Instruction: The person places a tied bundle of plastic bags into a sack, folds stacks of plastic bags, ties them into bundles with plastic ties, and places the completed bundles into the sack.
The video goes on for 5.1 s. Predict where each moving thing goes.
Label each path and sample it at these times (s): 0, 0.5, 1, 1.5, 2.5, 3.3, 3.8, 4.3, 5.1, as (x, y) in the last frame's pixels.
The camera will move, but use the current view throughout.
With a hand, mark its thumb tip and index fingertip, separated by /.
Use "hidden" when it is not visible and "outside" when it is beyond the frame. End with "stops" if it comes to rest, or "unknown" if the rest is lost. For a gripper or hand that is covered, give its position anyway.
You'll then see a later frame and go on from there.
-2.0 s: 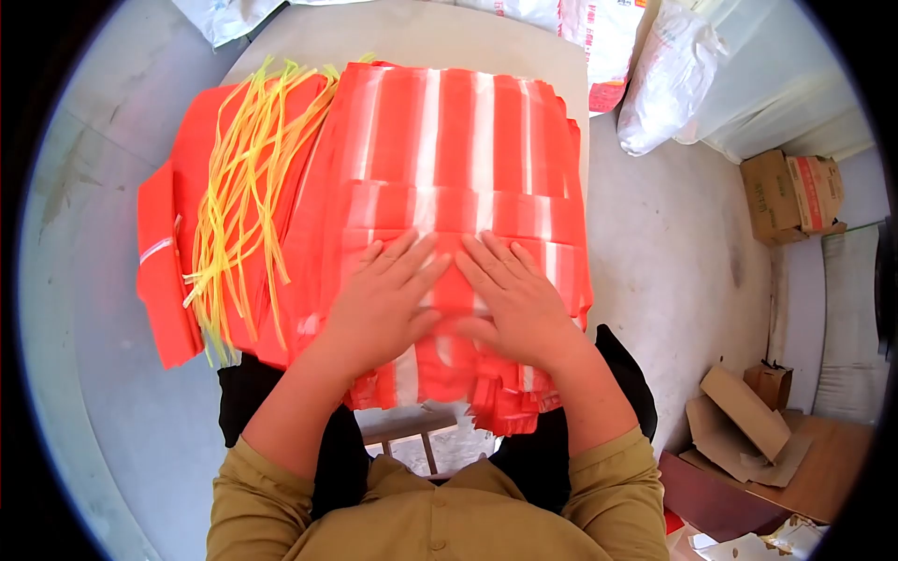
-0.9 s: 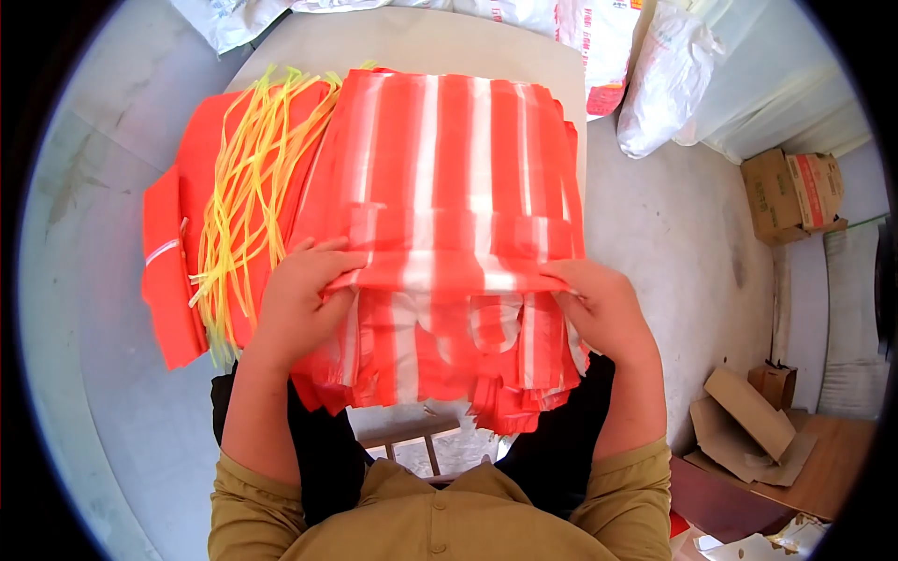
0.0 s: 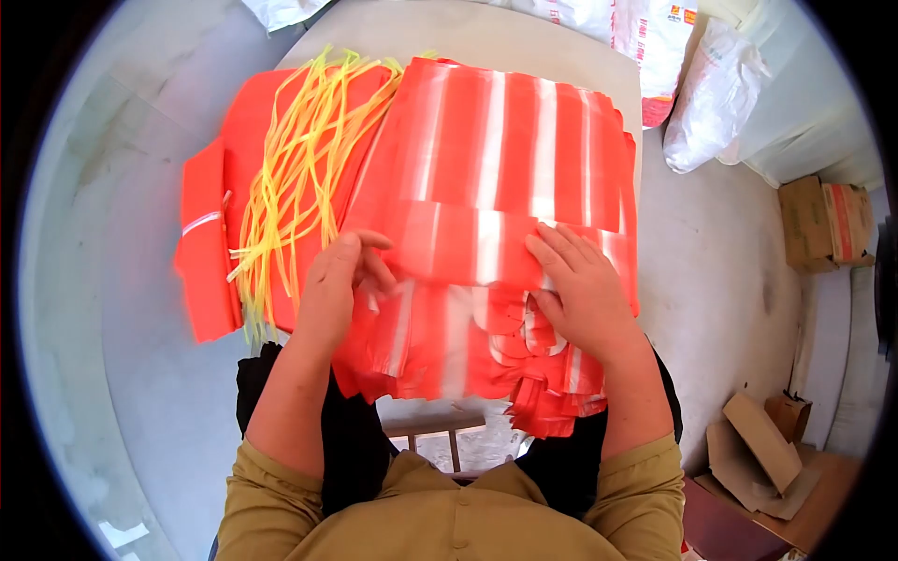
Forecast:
folded bundle of red-and-white striped plastic bags: (491, 247) (491, 243) (517, 241) (528, 261) (506, 250) (498, 252) (496, 258) (500, 253) (500, 260)
left hand: (357, 237)/(390, 249) (438, 296)/(450, 250) (471, 253)/(481, 221) (508, 297)/(497, 257) (508, 329)/(514, 264) (503, 342)/(519, 288) (501, 338)/(515, 288) (507, 348)/(520, 293) (483, 312)/(482, 266)
right hand: (541, 290)/(534, 242) (549, 279)/(540, 235) (593, 275)/(582, 242) (616, 234)/(628, 199) (559, 213)/(543, 191) (542, 156)/(535, 133) (492, 229)/(490, 180) (536, 185)/(560, 143) (497, 251)/(555, 176)

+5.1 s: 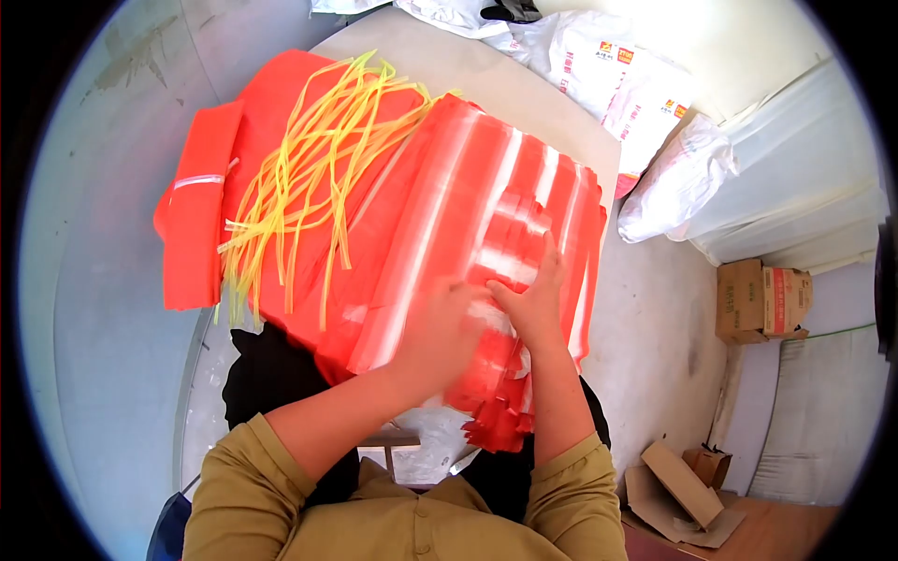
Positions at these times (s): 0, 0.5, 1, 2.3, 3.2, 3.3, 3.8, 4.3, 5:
folded bundle of red-and-white striped plastic bags: (498, 292) (511, 301) (508, 293) (523, 296) (501, 304) (503, 306) (505, 308) (507, 311) (488, 304)
yellow plastic tie: hidden hidden hidden (472, 238) (460, 263) (461, 268) (540, 310) (539, 287) (498, 291)
left hand: (479, 332)/(484, 293) (483, 313)/(484, 274) (483, 319)/(491, 278) (503, 342)/(493, 344) (472, 277)/(479, 280) (474, 279)/(480, 282) (480, 283)/(486, 281) (495, 301)/(502, 296) (498, 304)/(501, 296)
right hand: (491, 284)/(549, 233) (515, 281)/(559, 241) (502, 299)/(550, 248) (529, 302)/(546, 264) (530, 305)/(540, 263) (542, 307)/(545, 270) (591, 319)/(591, 315) (554, 293)/(531, 286) (502, 304)/(504, 290)

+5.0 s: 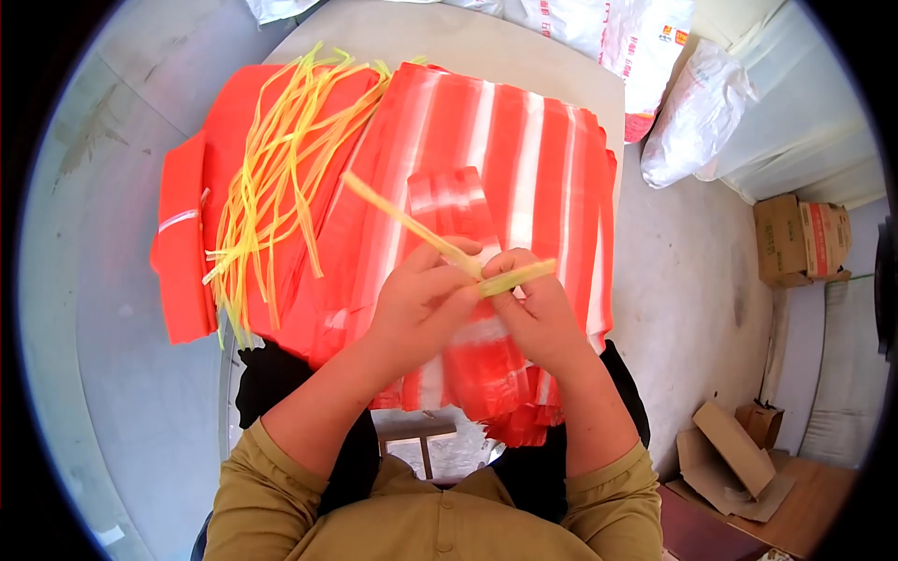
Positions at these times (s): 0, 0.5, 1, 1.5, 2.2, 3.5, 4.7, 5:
folded bundle of red-and-white striped plastic bags: (470, 292) (471, 298) (473, 297) (470, 294) (470, 292) (469, 302) (466, 307) (468, 310)
left hand: (474, 293)/(479, 282) (469, 295)/(463, 300) (470, 288)/(474, 277) (444, 264)/(446, 237) (454, 265)/(453, 262) (458, 277)/(461, 268) (469, 287)/(461, 287) (470, 284)/(465, 281)
right hand: (486, 289)/(485, 272) (491, 291)/(483, 270) (493, 288)/(490, 284) (518, 276)/(516, 270) (529, 279)/(535, 290) (487, 284)/(500, 295) (482, 301)/(485, 288) (488, 292)/(481, 272)

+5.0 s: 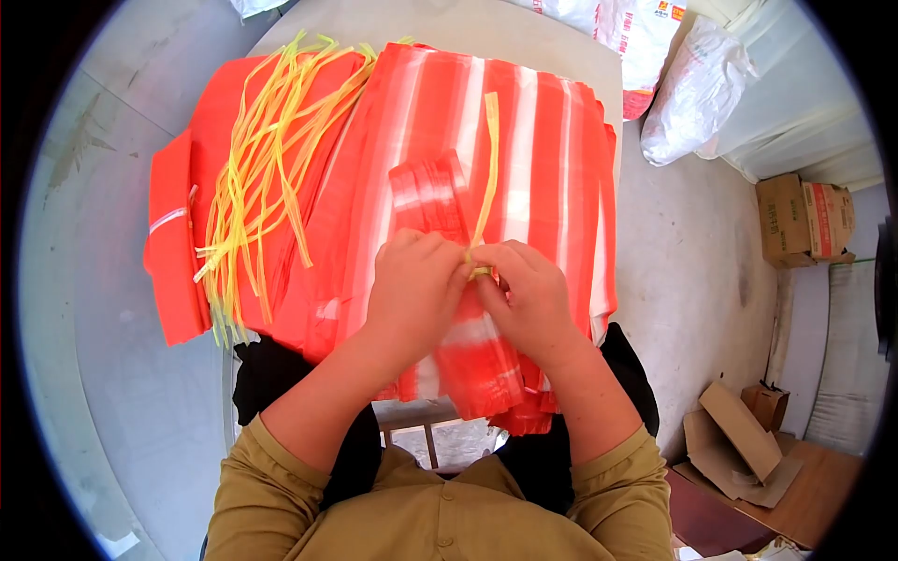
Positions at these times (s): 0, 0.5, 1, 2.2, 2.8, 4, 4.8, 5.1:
folded bundle of red-and-white striped plastic bags: (463, 295) (462, 292) (465, 292) (459, 291) (495, 272) (503, 260) (510, 257) (512, 257)
yellow plastic tie: (476, 266) (478, 268) (484, 272) (459, 286) (499, 253) (501, 238) (513, 245) (517, 236)
left hand: (463, 267)/(458, 264) (465, 278)/(463, 270) (462, 275)/(459, 269) (440, 284)/(447, 259) (488, 315)/(475, 274) (479, 343)/(464, 287) (469, 346)/(463, 286) (479, 348)/(474, 286)
right hand: (483, 274)/(474, 253) (488, 274)/(480, 256) (498, 279)/(499, 249) (485, 274)/(508, 222) (534, 270)/(556, 225) (505, 256)/(517, 196) (549, 223)/(549, 199) (556, 242)/(561, 217)

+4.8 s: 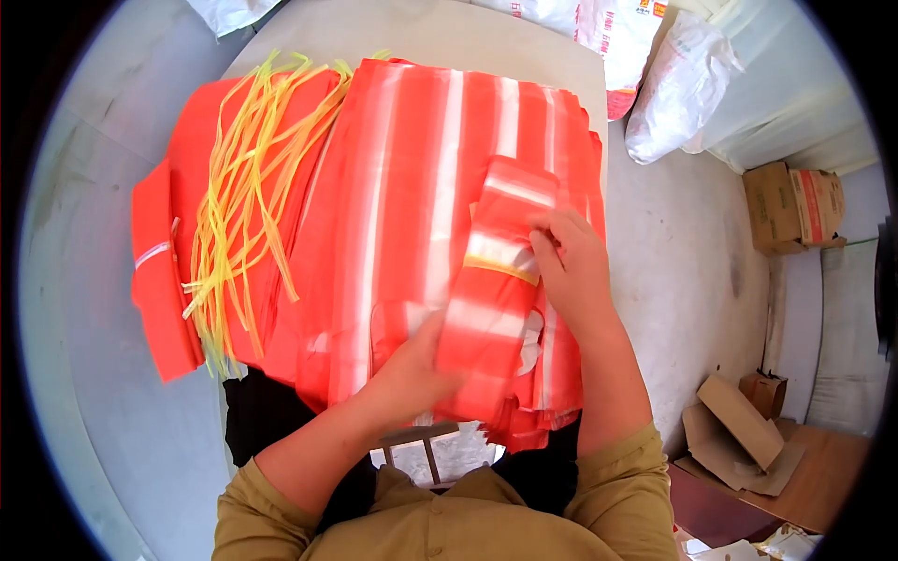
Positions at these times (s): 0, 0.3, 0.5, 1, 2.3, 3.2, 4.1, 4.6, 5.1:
folded bundle of red-and-white striped plastic bags: (498, 280) (500, 281) (505, 277) (507, 273) (485, 280) (477, 278) (469, 277) (469, 277) (478, 272)
yellow plastic tie: (501, 268) (504, 259) (507, 253) (510, 248) (486, 261) (476, 265) (469, 268) (468, 268) (479, 260)
left hand: (462, 372)/(452, 310) (471, 376)/(463, 311) (483, 369)/(465, 300) (489, 363)/(459, 279) (459, 308)/(437, 246) (454, 294)/(446, 262) (441, 291)/(429, 265) (438, 288)/(428, 268) (458, 304)/(432, 253)
right hand: (536, 243)/(536, 218) (545, 264)/(548, 236) (546, 259)/(530, 237) (544, 264)/(539, 234) (501, 293)/(516, 261) (491, 292)/(498, 261) (492, 285)/(504, 258) (492, 283)/(505, 259) (510, 275)/(517, 231)

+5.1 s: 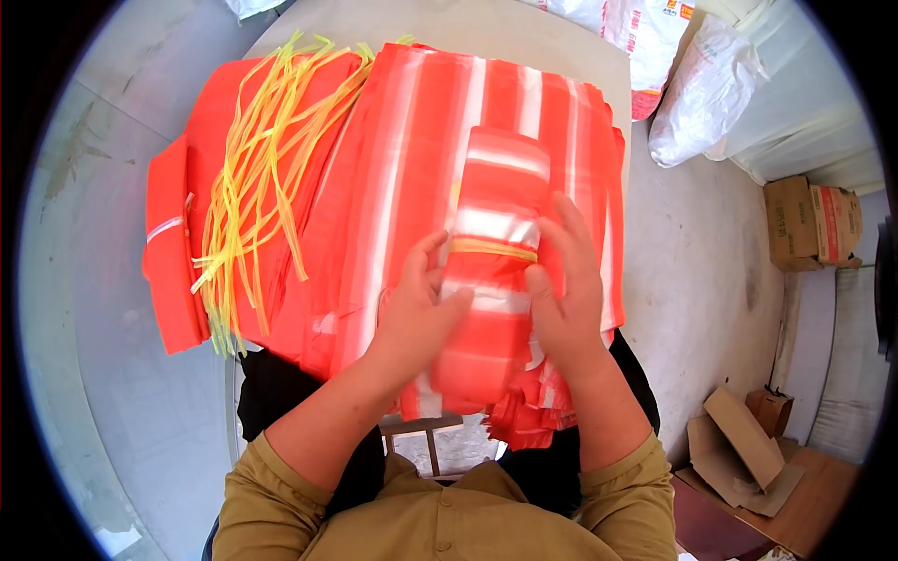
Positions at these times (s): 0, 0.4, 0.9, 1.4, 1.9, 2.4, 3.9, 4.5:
folded bundle of red-and-white striped plastic bags: (492, 261) (496, 264) (559, 258) (724, 434) (638, 489) (594, 468) (608, 453) hidden
yellow plastic tie: (494, 248) (498, 243) (567, 231) (742, 419) (642, 485) (595, 468) hidden hidden
left hand: (469, 293)/(446, 240) (471, 295)/(451, 236) (490, 391)/(477, 286) (413, 285)/(414, 234) (413, 278)/(420, 230) (406, 271)/(417, 228) (413, 283)/(419, 235) (363, 308)/(362, 253)
right hand: (525, 266)/(535, 220) (555, 265)/(581, 209) (563, 287)/(601, 221) (719, 457)/(750, 431) (628, 505)/(652, 488) (589, 483)/(602, 476) (610, 447)/(630, 439) (603, 413)/(605, 393)

